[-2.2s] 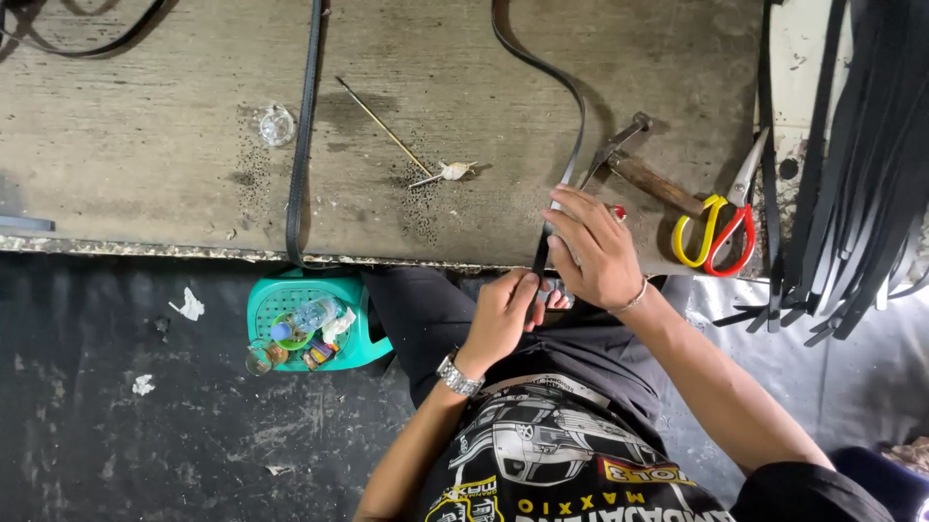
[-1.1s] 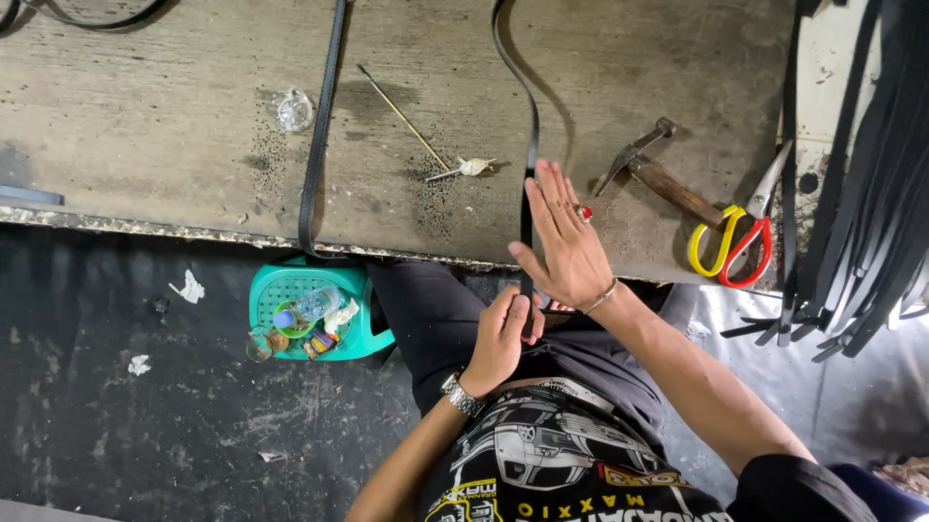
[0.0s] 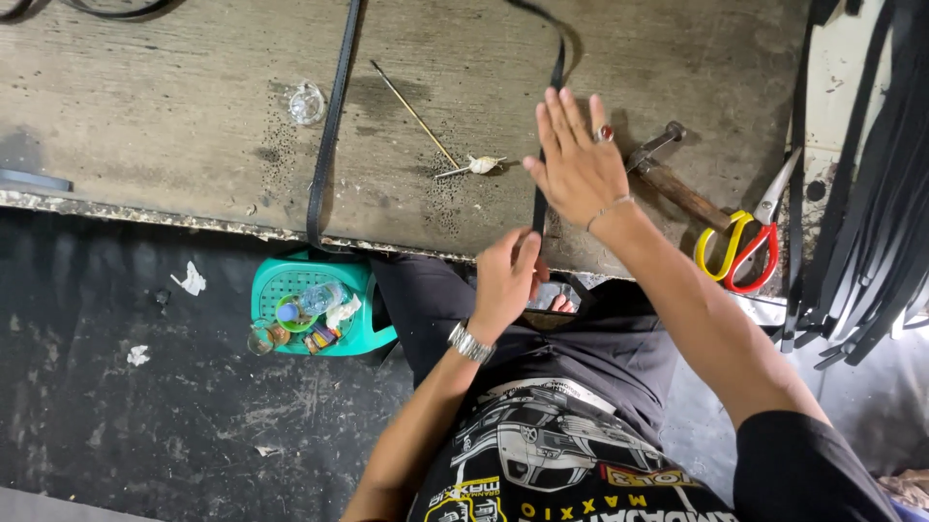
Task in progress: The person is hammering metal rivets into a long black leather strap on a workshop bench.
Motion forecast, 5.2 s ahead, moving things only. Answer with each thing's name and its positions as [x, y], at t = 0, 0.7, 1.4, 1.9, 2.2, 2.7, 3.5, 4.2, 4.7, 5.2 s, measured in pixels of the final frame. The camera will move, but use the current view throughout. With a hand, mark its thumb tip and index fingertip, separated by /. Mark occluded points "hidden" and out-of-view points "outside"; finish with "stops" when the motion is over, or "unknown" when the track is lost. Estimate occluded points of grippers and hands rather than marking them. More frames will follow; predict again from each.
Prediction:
long black leather strap: [549, 123] [553, 113] [557, 123] [560, 126] [552, 130] [548, 149] [549, 141] [552, 146] [552, 141] [554, 130]
metal punch with white wrapping: [479, 165] [479, 165] [494, 164] [527, 152] [536, 159] [533, 163] [548, 160] [541, 146] stops
left hand: [537, 234]/[546, 240] [546, 232]/[535, 217] [496, 175]/[490, 158] [532, 159]/[523, 142] [546, 166]/[541, 149] [542, 171]/[542, 158] [553, 167]/[555, 152] [548, 157]/[549, 130] [552, 160]/[550, 145] [540, 156]/[546, 137]
right hand: [517, 159]/[537, 104] [534, 201]/[538, 166] [549, 220]/[547, 185] [538, 221]/[557, 175] [538, 217]/[555, 175] stops

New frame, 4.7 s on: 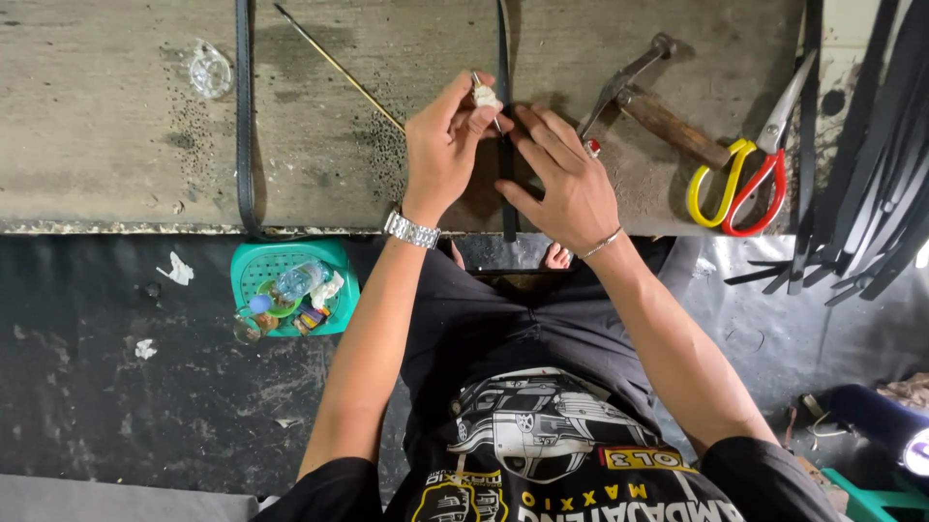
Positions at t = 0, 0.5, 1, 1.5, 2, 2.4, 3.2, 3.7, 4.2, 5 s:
long black leather strap: [504, 80] [502, 65] [504, 69] [505, 72] [502, 72] [502, 77] [502, 77] [502, 77] [493, 64] [503, 85]
metal punch with white wrapping: [485, 99] [485, 99] [487, 101] [492, 104] [502, 117] [506, 121] [510, 127] [509, 130] [496, 122] [492, 124]
wooden-handled hammer: [655, 116] [655, 116] [655, 116] [655, 116] [655, 116] [655, 116] [591, 131] [657, 73] stops
left hand: [495, 109]/[494, 88] [485, 104]/[489, 78] [487, 109]/[491, 79] [494, 109]/[491, 73] [510, 127]/[509, 97] [517, 132]/[519, 100] [515, 141]/[517, 112] [515, 142]/[517, 111] [504, 134]/[503, 105] [502, 134]/[499, 103]
right hand: [498, 179]/[512, 134] [496, 174]/[509, 129] [499, 174]/[511, 134] [497, 175]/[511, 132] [500, 174]/[524, 117] [640, 131]/[673, 96] [575, 162]/[607, 143] [641, 96]/[679, 71] [495, 153]/[506, 123] [492, 201]/[513, 137]

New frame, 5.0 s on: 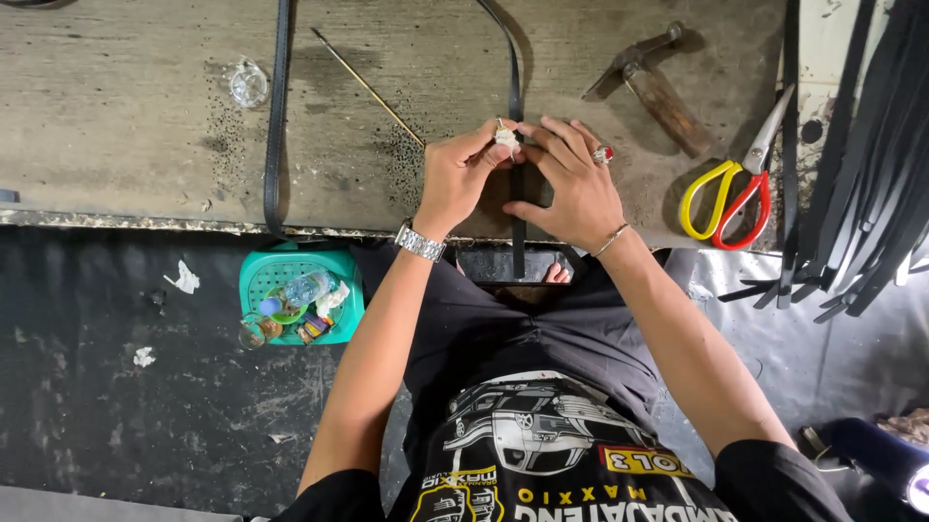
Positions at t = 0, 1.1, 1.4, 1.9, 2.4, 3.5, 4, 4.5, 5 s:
metal punch with white wrapping: [505, 138] [518, 154] [518, 154] [513, 146] [514, 145] [522, 160] [523, 164] [523, 162] [515, 159]
wooden-handled hammer: [656, 96] [656, 96] [656, 96] [656, 96] [656, 96] [645, 103] [626, 171] [679, 104] [671, 114]
left hand: [513, 147]/[512, 120] [528, 163]/[532, 139] [525, 162]/[529, 139] [520, 152]/[525, 128] [522, 151]/[527, 127] [525, 171]/[529, 147] [526, 172]/[535, 144] [527, 172]/[536, 158] [519, 165]/[524, 141]
right hand: [501, 210]/[523, 151] [588, 145]/[597, 121] [619, 145]/[637, 110] [510, 202]/[525, 152] [510, 201]/[527, 154] [626, 134]/[661, 121] [627, 212]/[645, 202] [672, 132]/[705, 119] [513, 192]/[512, 136]

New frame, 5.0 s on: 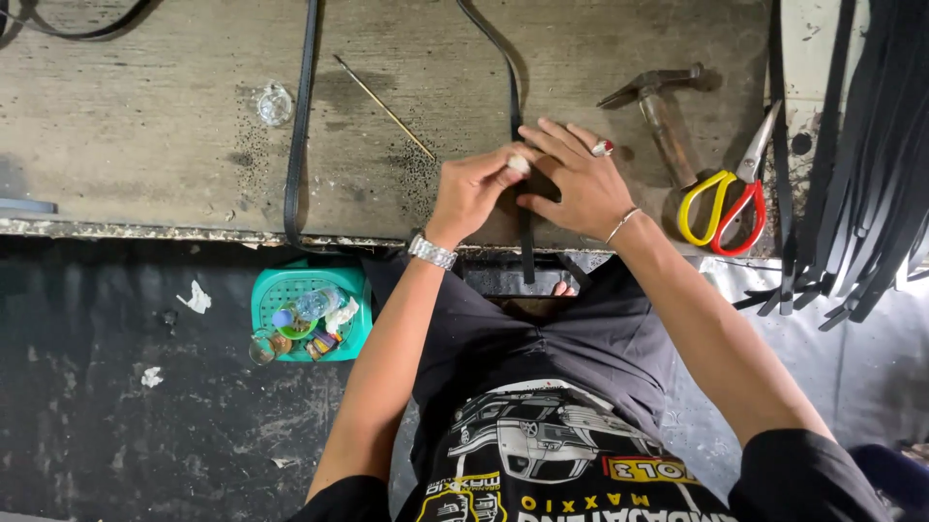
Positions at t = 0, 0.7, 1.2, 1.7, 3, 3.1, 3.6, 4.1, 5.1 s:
metal punch with white wrapping: [518, 165] [510, 148] [511, 148] [521, 157] [525, 164] [526, 165] [522, 162] [487, 143] [511, 152]
wooden-handled hammer: [663, 125] [663, 125] [663, 125] [663, 125] [620, 130] [645, 109] [664, 102] stops
left hand: [522, 171]/[526, 149] [514, 153]/[520, 133] [516, 155]/[520, 135] [524, 165]/[526, 141] [528, 174]/[534, 150] [529, 172]/[533, 148] [524, 171]/[526, 146] [485, 147]/[492, 127] [509, 162]/[513, 142]
right hand: [516, 199]/[515, 146] [513, 209]/[522, 154] [513, 210]/[522, 156] [555, 173]/[550, 145] [615, 161]/[646, 158] [639, 136]/[673, 118] [523, 178]/[511, 138] [517, 209]/[514, 158] [513, 209]/[521, 159]

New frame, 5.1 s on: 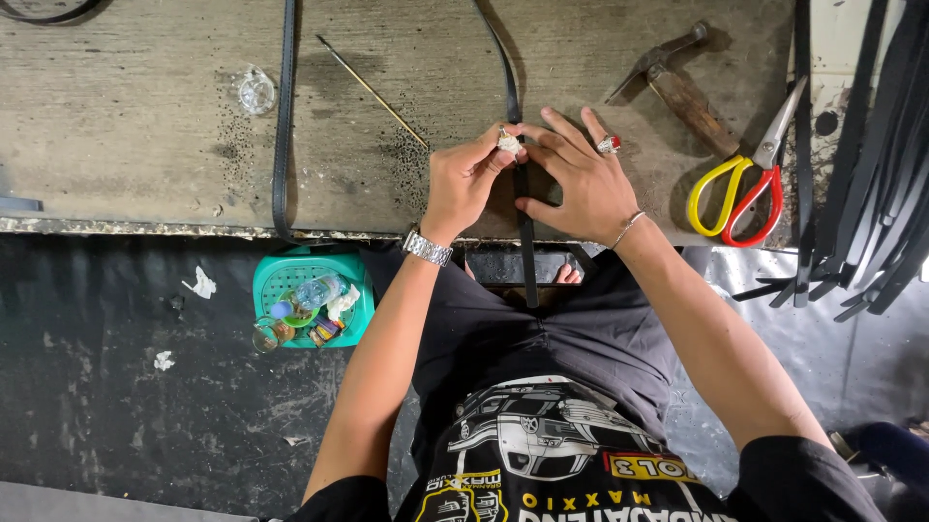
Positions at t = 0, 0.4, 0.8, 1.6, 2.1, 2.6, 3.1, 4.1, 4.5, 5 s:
metal punch with white wrapping: [509, 142] [511, 144] [522, 155] [523, 160] [523, 157] [522, 155] [496, 137] [510, 144] [519, 148] [520, 155]
wooden-handled hammer: [679, 99] [679, 99] [679, 99] [576, 165] [639, 119] [684, 81] [684, 81] [684, 81] [684, 81] [670, 88]
left hand: [507, 153]/[512, 131] [511, 154]/[515, 131] [526, 162]/[529, 138] [525, 166]/[532, 137] [525, 167]/[533, 143] [525, 163]/[526, 139] [498, 143]/[502, 120] [511, 151]/[512, 128] [521, 156]/[528, 138] [523, 165]/[534, 152]
right hand: [513, 203]/[521, 149] [512, 201]/[523, 151] [617, 129]/[622, 94] [582, 189]/[610, 172] [637, 154]/[666, 141] [527, 177]/[520, 128] [506, 206]/[512, 137] [509, 206]/[517, 142] [639, 109]/[665, 63] [668, 119]/[697, 137]

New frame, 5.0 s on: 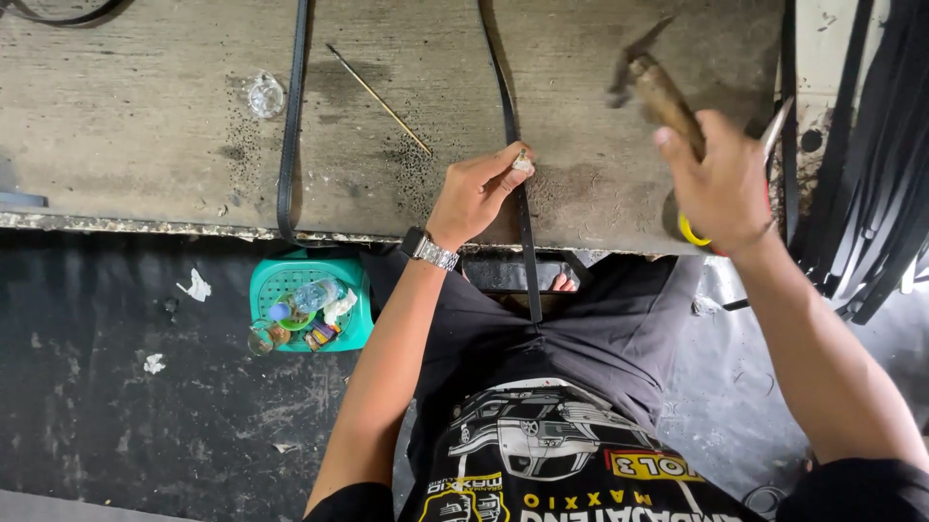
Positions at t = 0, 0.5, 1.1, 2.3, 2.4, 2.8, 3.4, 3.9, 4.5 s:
metal punch with white wrapping: [521, 162] [522, 165] [523, 163] [502, 144] [503, 145] [512, 152] [520, 160] stops
wooden-handled hammer: [665, 101] [615, 179] [679, 98] [684, 100] [684, 100] [684, 100] [640, 114] [574, 161] [661, 79]
left hand: [525, 172]/[535, 160] [524, 177]/[529, 147] [524, 172]/[534, 155] [502, 147]/[507, 127] [504, 149]/[508, 128] [515, 160]/[520, 138] [523, 169]/[529, 150] [521, 172]/[527, 143] [524, 167]/[528, 142]
right hand: [662, 133]/[689, 151] [622, 211]/[636, 193] [685, 128]/[700, 102] [506, 209]/[515, 149] [505, 210]/[515, 149] [553, 166]/[556, 124] [639, 158]/[664, 161] [578, 192]/[611, 192] [603, 141]/[602, 105]

